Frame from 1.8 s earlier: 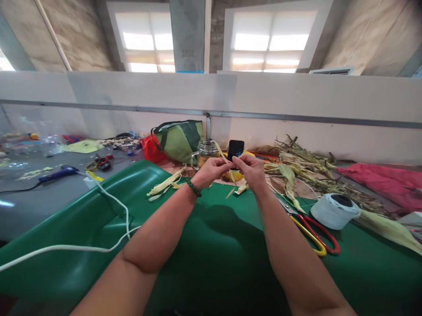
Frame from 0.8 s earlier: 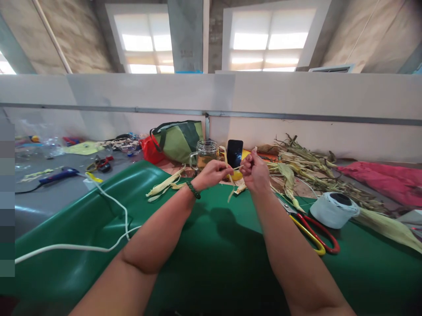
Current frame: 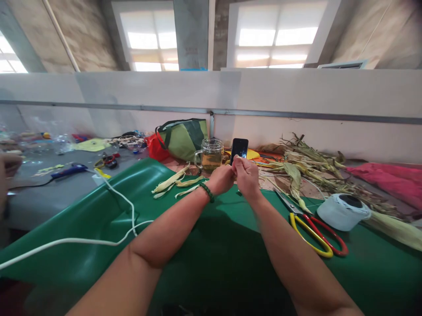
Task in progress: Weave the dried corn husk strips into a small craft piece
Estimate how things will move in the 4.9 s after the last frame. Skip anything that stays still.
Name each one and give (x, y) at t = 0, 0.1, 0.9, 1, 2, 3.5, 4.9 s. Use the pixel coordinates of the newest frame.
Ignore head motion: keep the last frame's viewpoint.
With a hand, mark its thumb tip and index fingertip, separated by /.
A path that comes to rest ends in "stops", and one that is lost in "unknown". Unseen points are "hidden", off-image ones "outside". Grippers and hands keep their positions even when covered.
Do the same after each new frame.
thin pale corn husk strips: (234, 167) (235, 164) (236, 169) (231, 165) (227, 168) (225, 165) (222, 160)
left hand: (232, 176)/(233, 182) (233, 177)/(232, 182) (240, 177)/(232, 181) (237, 172)/(231, 177) (236, 167)/(224, 174) (229, 169)/(229, 168) (225, 160)/(224, 160)
right hand: (236, 154)/(236, 172) (235, 154)/(236, 172) (241, 149)/(235, 158) (236, 153)/(233, 164) (230, 167)/(228, 170) (236, 164)/(235, 170) (230, 165)/(232, 171)

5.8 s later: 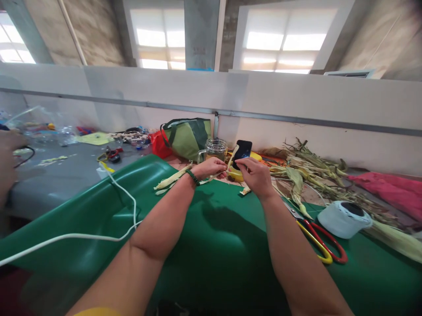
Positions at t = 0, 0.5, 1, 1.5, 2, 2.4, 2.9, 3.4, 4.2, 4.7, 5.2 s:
thin pale corn husk strips: (229, 164) (229, 180) (232, 161) (230, 163) (229, 166) (231, 168) (225, 178) (225, 179) (223, 158) (233, 159) (234, 158)
left hand: (230, 170)/(228, 174) (228, 179)/(229, 181) (228, 154)/(227, 157) (232, 161)/(226, 161) (233, 162)/(223, 170) (233, 169)/(229, 174) (226, 176)/(227, 180) (223, 177)/(225, 180) (216, 156)/(219, 160) (237, 162)/(236, 164) (239, 157)/(237, 163)
right hand: (239, 163)/(233, 163) (234, 175)/(232, 179) (239, 163)/(236, 165) (237, 164)/(232, 166) (235, 166)/(234, 169) (236, 167)/(241, 174) (236, 170)/(233, 171) (237, 171)/(236, 174) (236, 170)/(235, 171) (235, 163)/(233, 170) (233, 163)/(232, 170)

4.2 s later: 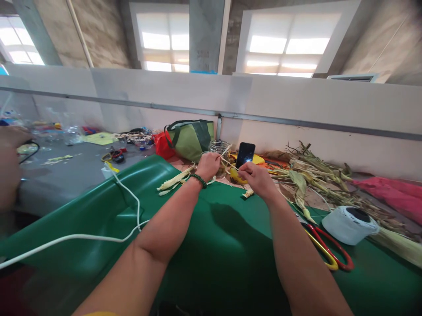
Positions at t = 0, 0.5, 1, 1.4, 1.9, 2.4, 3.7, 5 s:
thin pale corn husk strips: (226, 160) (236, 161) (238, 160) (236, 160) (236, 161) stops
left hand: (219, 158)/(222, 162) (240, 165)/(239, 166) (242, 160)/(240, 165) (241, 159)/(240, 162) (242, 162)/(241, 162) (246, 168)/(245, 172) (246, 166)/(237, 170) (242, 160)/(234, 168)
right hand: (239, 172)/(238, 173) (238, 165)/(236, 172) (236, 165)/(235, 172) (237, 166)/(238, 169) (230, 168)/(228, 172) (240, 162)/(245, 169) (240, 164)/(240, 168) (247, 157)/(249, 163)

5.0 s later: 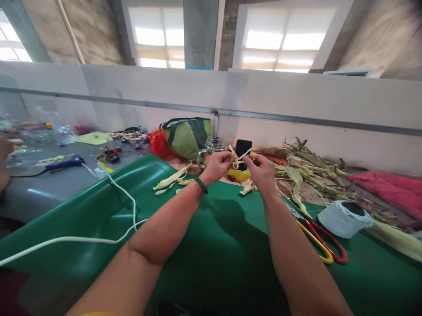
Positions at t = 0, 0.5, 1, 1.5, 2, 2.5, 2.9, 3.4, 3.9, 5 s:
thin pale corn husk strips: (236, 159) (236, 163) (238, 160) (237, 160) (238, 160) (240, 160) (240, 162) (237, 160) (235, 165) (242, 171)
left hand: (239, 158)/(231, 165) (245, 165)/(234, 171) (243, 160)/(236, 165) (244, 163)/(237, 168) (243, 162)/(240, 165) (243, 163)/(240, 166) (247, 168)/(239, 171) (246, 167)/(245, 167) (234, 168)/(237, 146) (237, 178)/(233, 183)
right hand: (243, 155)/(246, 160) (242, 158)/(237, 156) (240, 161)/(240, 164) (239, 162)/(238, 163) (242, 162)/(239, 165) (245, 160)/(241, 162) (242, 162)/(242, 165) (239, 161)/(238, 162) (241, 162)/(233, 160) (239, 160)/(238, 165)

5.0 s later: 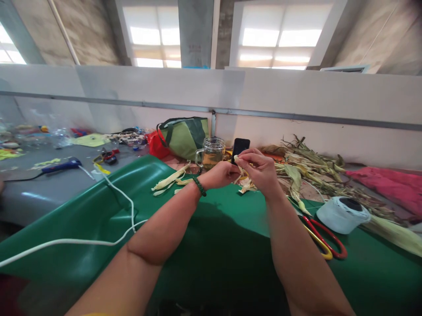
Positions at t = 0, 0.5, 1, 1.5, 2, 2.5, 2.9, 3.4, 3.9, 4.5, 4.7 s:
thin pale corn husk strips: (240, 170) (246, 171) (245, 166) (237, 159) (232, 156) (235, 159) (239, 163) (239, 168) (230, 164) (238, 164) (236, 162)
left hand: (235, 177)/(232, 182) (243, 176)/(237, 183) (249, 172)/(242, 176) (238, 154)/(234, 161) (233, 147)/(226, 156) (237, 156)/(230, 163) (248, 172)/(238, 175) (245, 173)/(239, 176) (237, 173)/(228, 176) (243, 163)/(239, 169) (240, 159)/(237, 164)
right hand: (237, 159)/(237, 164) (243, 156)/(242, 160) (263, 145)/(263, 149) (278, 139)/(262, 161) (245, 162)/(247, 173) (251, 156)/(250, 165) (236, 159)/(237, 164) (245, 152)/(248, 166) (228, 165)/(227, 170) (239, 160)/(239, 166) (247, 153)/(249, 155)

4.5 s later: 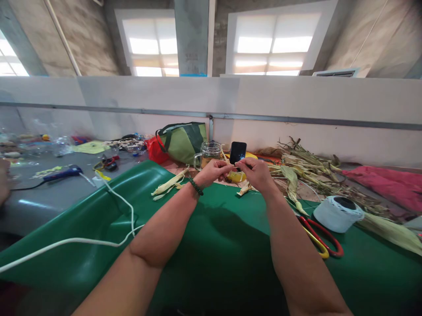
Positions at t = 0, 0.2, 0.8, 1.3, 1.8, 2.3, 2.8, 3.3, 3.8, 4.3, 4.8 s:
thin pale corn husk strips: (234, 167) (232, 165) (221, 159) (231, 158) (232, 162) (235, 169) (232, 166) (232, 167) (228, 166) (229, 159) (230, 161)
left hand: (239, 166)/(236, 172) (236, 162)/(234, 167) (226, 154)/(224, 155) (235, 158)/(232, 161) (235, 166)/(231, 167) (242, 175)/(233, 178) (233, 177)/(227, 182) (238, 164)/(237, 174) (235, 167)/(231, 171) (231, 155)/(230, 168) (236, 163)/(231, 173)
right hand: (236, 163)/(235, 168) (243, 156)/(244, 158) (216, 183)/(223, 193) (236, 159)/(234, 161) (233, 163)/(233, 170) (238, 157)/(243, 174) (227, 168)/(232, 176) (239, 158)/(233, 159) (232, 166)/(234, 173) (230, 164)/(228, 167) (234, 157)/(235, 168)

